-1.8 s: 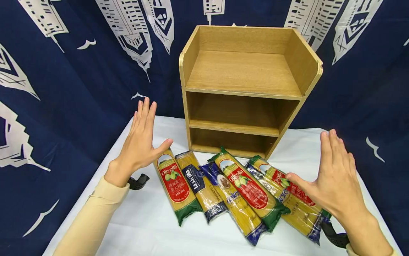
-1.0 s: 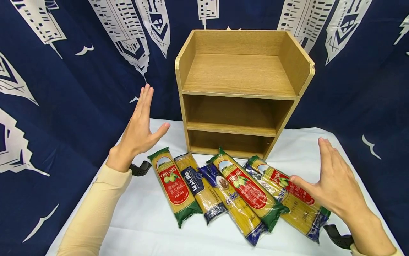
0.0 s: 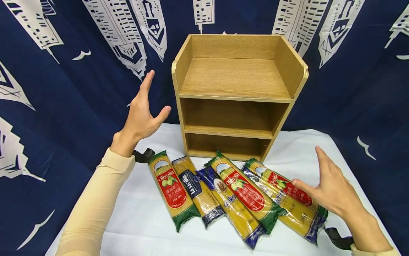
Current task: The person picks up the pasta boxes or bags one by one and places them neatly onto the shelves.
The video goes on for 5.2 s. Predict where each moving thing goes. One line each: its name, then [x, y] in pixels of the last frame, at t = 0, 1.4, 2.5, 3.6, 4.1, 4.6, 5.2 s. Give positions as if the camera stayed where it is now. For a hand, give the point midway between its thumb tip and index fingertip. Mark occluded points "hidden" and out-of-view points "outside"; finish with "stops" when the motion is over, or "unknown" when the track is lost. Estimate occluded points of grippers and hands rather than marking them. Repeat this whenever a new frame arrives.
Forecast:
left hand: [165, 90] [178, 66] [184, 65] stops
right hand: [310, 164] [304, 190] [301, 197] [305, 198] [310, 196] [314, 195] [313, 193]

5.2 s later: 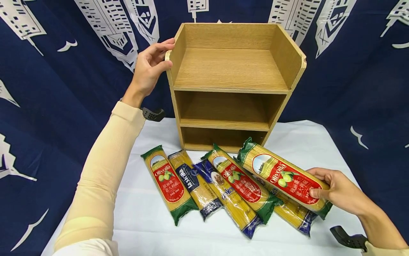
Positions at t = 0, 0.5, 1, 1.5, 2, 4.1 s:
green and red Olivoila spaghetti bag: [284, 177] [284, 165] [284, 151] [282, 140] [284, 128] [274, 88]
right hand: [309, 184] [307, 181] [306, 170] [300, 160] [297, 149] [291, 100]

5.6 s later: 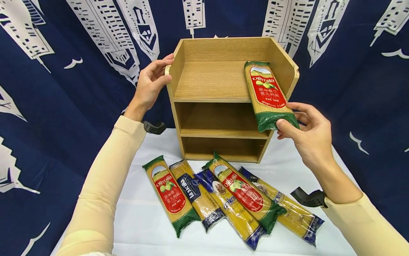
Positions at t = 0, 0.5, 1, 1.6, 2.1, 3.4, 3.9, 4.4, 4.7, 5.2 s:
green and red Olivoila spaghetti bag: [268, 93] [265, 87] [261, 80] stops
right hand: [286, 114] [283, 108] [283, 103] [282, 104] [281, 127] [255, 186] [257, 194] [255, 201] stops

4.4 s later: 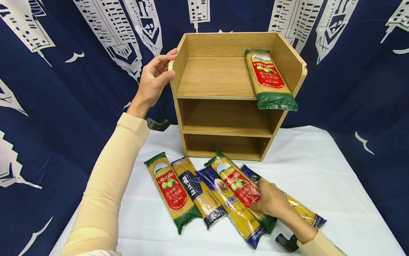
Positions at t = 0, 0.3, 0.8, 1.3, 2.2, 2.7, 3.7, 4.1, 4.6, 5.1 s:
green and red Olivoila spaghetti bag: [245, 191] [245, 190] [246, 191] [248, 192] [249, 190] [252, 172] [246, 149] [247, 141] [245, 127] [243, 113]
right hand: [258, 200] [257, 200] [257, 199] [260, 197] [263, 202] [267, 187] [254, 168] [253, 160] [249, 147] [247, 131]

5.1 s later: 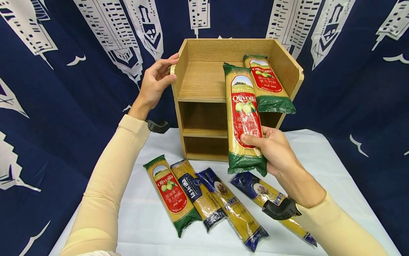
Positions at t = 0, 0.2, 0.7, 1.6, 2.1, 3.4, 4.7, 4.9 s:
green and red Olivoila spaghetti bag: [244, 115] [243, 111] [242, 107] [239, 115] [241, 105] [237, 86] [236, 81] [236, 81]
right hand: [247, 133] [245, 126] [244, 120] [248, 143] [253, 130] [252, 103] [243, 111] [242, 112]

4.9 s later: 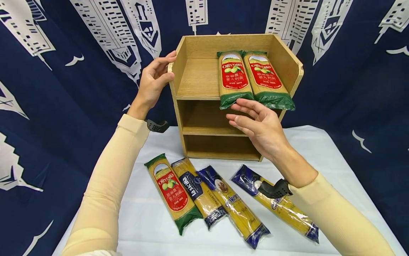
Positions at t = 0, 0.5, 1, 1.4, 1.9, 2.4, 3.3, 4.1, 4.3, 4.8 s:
right hand: [241, 109] [230, 135] [205, 166] [191, 183] [180, 199] [180, 203] [185, 201] [184, 215] [182, 213] [183, 211]

